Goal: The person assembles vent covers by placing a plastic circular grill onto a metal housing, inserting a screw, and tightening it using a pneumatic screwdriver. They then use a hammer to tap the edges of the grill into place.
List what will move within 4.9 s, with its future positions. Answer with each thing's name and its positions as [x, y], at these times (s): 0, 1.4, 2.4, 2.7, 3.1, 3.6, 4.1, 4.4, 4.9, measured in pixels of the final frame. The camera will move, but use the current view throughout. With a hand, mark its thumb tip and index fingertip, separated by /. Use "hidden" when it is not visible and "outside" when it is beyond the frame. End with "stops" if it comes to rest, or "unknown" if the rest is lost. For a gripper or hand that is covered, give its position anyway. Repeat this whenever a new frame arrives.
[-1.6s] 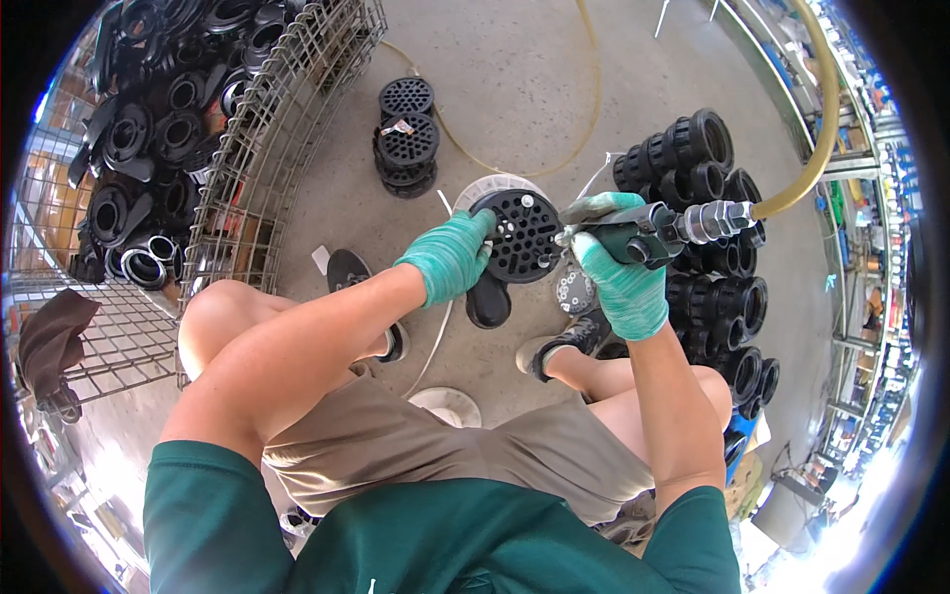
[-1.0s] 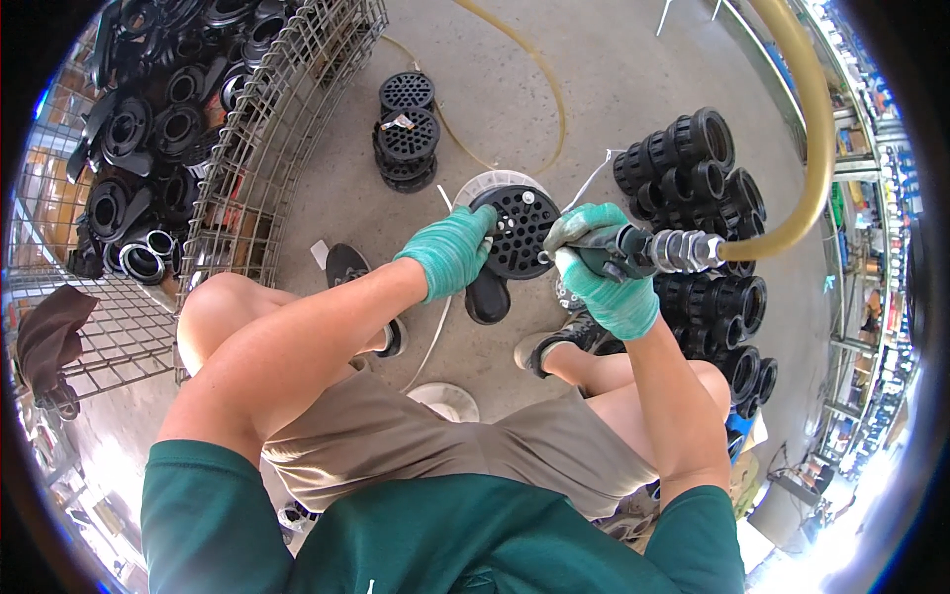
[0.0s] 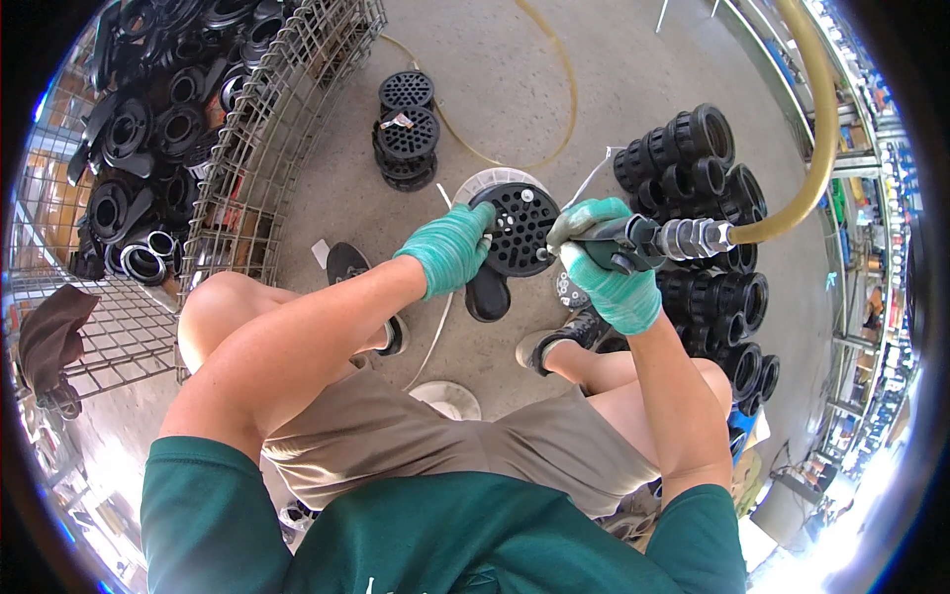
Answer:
green pneumatic screwdriver: [623, 244] [629, 159] [605, 160] [608, 160] [621, 156] [687, 206] [716, 224] [723, 239] [717, 243]
left hand: [481, 237]/[486, 222] [487, 242]/[490, 229] [484, 243]/[490, 227] [485, 244]/[492, 228] [481, 245]/[488, 226] [483, 241]/[485, 226] [510, 212]/[512, 186] [518, 197]/[514, 186] [516, 198]/[516, 188]
right hand: [564, 251]/[574, 225] [578, 152]/[585, 130] [555, 160]/[563, 136] [556, 161]/[567, 134] [563, 159]/[574, 129] [632, 198]/[651, 163] [661, 211]/[679, 178] [672, 224]/[689, 194] [665, 228]/[682, 198]

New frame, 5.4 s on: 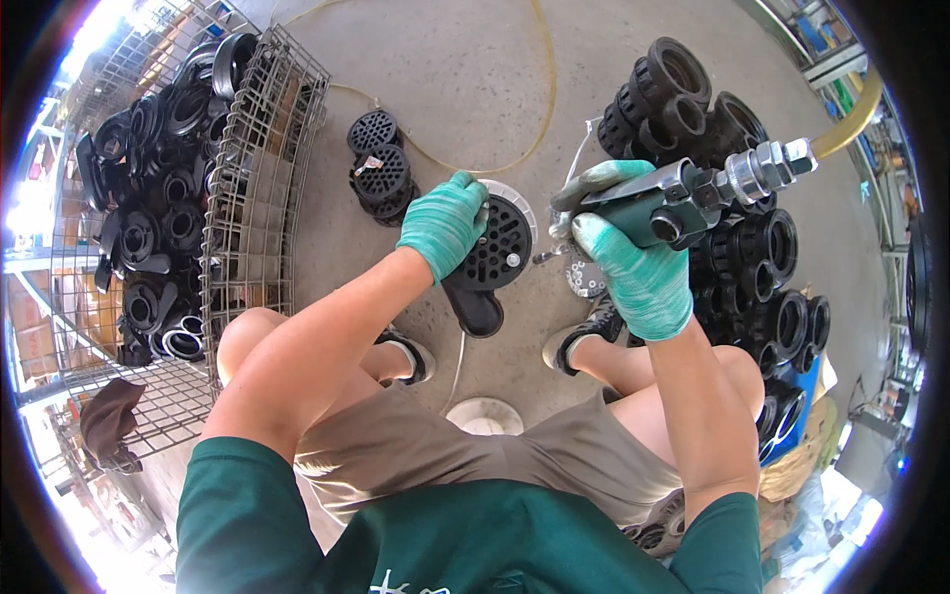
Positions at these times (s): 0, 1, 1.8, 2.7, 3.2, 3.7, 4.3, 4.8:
green pneumatic screwdriver: [653, 209] [568, 237] [561, 235] [633, 172] [640, 173] [629, 169] [628, 179] [538, 134]
left hand: [481, 210]/[479, 200] [498, 228]/[503, 194] [498, 229]/[504, 194] [507, 268]/[517, 250] [507, 261]/[516, 244] [483, 213]/[483, 192] [485, 208]/[477, 195] [488, 221]/[486, 187]
right hand: [579, 223]/[589, 176] [512, 257]/[509, 231] [510, 254]/[505, 225] [569, 191]/[571, 149] [575, 190]/[576, 149] [587, 190]/[590, 171] [576, 184]/[583, 157] [494, 148]/[500, 121]

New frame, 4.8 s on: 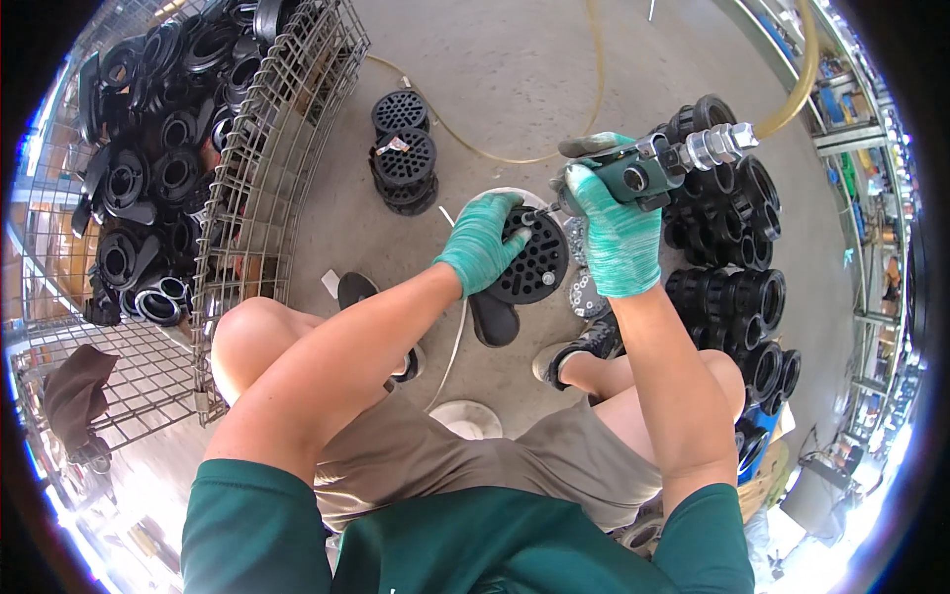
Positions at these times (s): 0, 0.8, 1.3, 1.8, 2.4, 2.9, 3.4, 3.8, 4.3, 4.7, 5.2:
green pneumatic screwdriver: [631, 175] [586, 177] [673, 184] [728, 215] [644, 216] [514, 335] stops
black housing with bolted grill: [521, 260] [524, 259] [519, 259] [514, 257] [518, 258] [508, 264] [497, 263] [510, 255] [513, 251] [673, 292] [735, 388]
left hand: [520, 231]/[524, 197] [523, 228]/[527, 199] [522, 228]/[519, 209] [520, 223]/[513, 209] [489, 218]/[499, 204] [483, 275]/[479, 262] [476, 277]/[470, 268] [501, 274]/[505, 232] [530, 293]/[560, 211] [668, 425]/[625, 73] [593, 140]/[577, 79]
right hand: [574, 172]/[583, 146] [541, 190]/[547, 158] [601, 174]/[607, 140] [629, 195]/[642, 158] [620, 213]/[622, 210] [503, 305]/[518, 295] [505, 315]/[521, 303] [569, 271]/[558, 273] [549, 305]/[554, 294] [739, 308]/[693, 238] [724, 427]/[751, 407]

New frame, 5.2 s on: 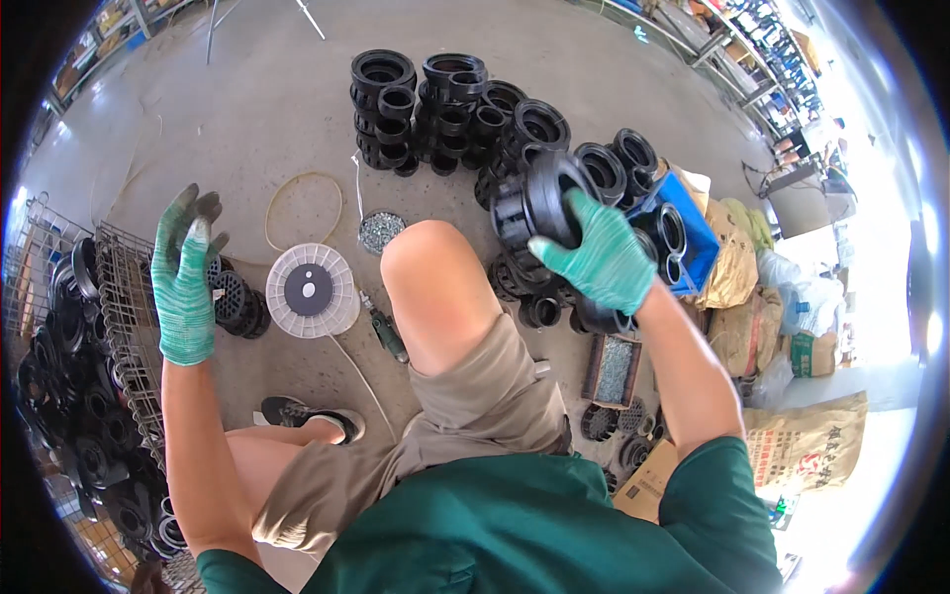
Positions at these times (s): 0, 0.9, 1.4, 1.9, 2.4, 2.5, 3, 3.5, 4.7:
black housing with bolted grill: [546, 211] [546, 264] [511, 263] [431, 259] stops
black spiral housing: hidden hidden hidden [44, 352] [44, 352] [44, 352] [45, 346] [71, 370] [297, 240]
left hand: [197, 218]/[199, 186] [261, 249]/[257, 227] [271, 281]/[258, 253] [174, 229]/[159, 195] [101, 410]/[97, 413] [100, 416]/[97, 419] [56, 351]/[42, 351] [85, 362]/[78, 372] [285, 251]/[306, 236]
right hand: [541, 245]/[562, 208] [529, 277]/[546, 266] [544, 238]/[540, 224] [359, 204]/[345, 194] [356, 244]/[344, 231] [356, 242]/[346, 229] [390, 229]/[385, 217] [384, 228]/[382, 214] [318, 230]/[313, 203]

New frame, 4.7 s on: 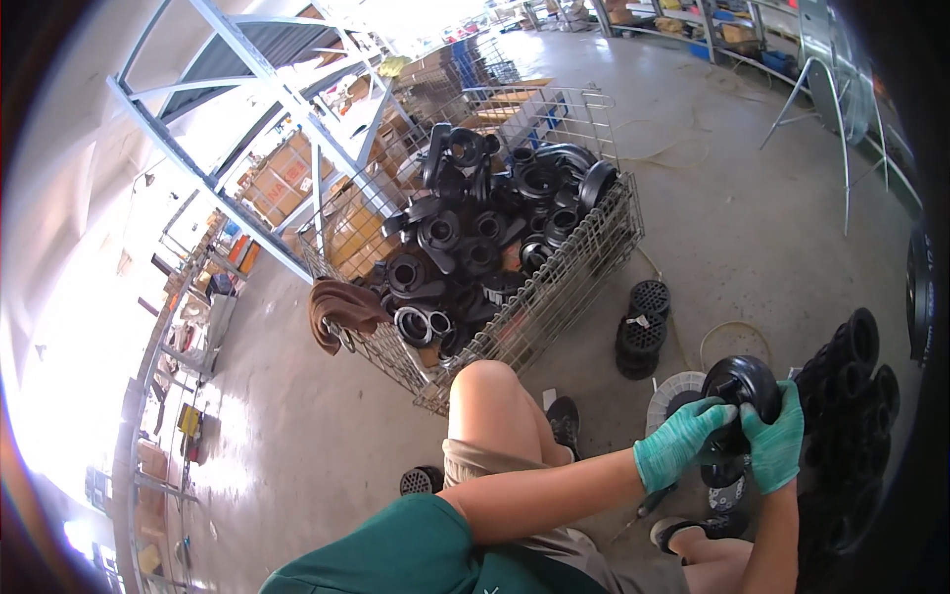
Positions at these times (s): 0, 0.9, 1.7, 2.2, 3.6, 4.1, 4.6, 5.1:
black spiral housing: [738, 401] [680, 477] [679, 426] stops
left hand: [729, 399]/[740, 403] [679, 469]/[648, 458] [678, 415]/[654, 403] [674, 409]/[652, 394] [481, 430]/[481, 419] [471, 530]/[472, 520] [513, 438]/[517, 421] [614, 335]/[621, 304]
right hand: [748, 410]/[764, 392] [713, 456]/[715, 459] [708, 420]/[717, 416] [699, 426]/[715, 418] [867, 468]/[869, 460] outside outside outside

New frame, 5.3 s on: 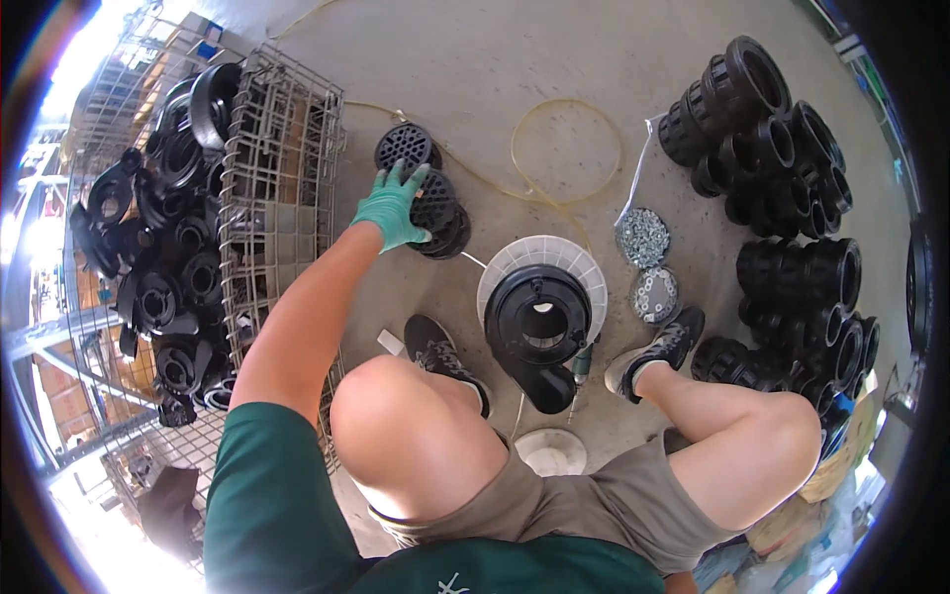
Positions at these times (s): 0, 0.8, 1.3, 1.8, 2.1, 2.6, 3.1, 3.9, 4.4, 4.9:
black round grill with label: [426, 200] [401, 169] [742, 575] outside outside [676, 566] [544, 477] [507, 397] [500, 388] [526, 371]
wooden-handled hammer: hidden hidden hidden [686, 535] [686, 535] [650, 471] [631, 455] [715, 549] [667, 561] [632, 459]
left hand: [425, 233]/[422, 164] [386, 160]/[355, 100] [658, 527]/[652, 364] outside outside/[718, 581] [579, 542]/[655, 523] [494, 471]/[461, 396] [496, 403]/[493, 314] [506, 404]/[497, 310] [525, 396]/[527, 299]
right hand: [690, 491]/[692, 486] [692, 485]/[694, 478] [641, 572]/[730, 569] outside/[735, 535] outside/[718, 523] [656, 452]/[659, 447] [612, 449]/[624, 450] [696, 529]/[708, 480] [645, 486]/[671, 440] [613, 428]/[633, 396]

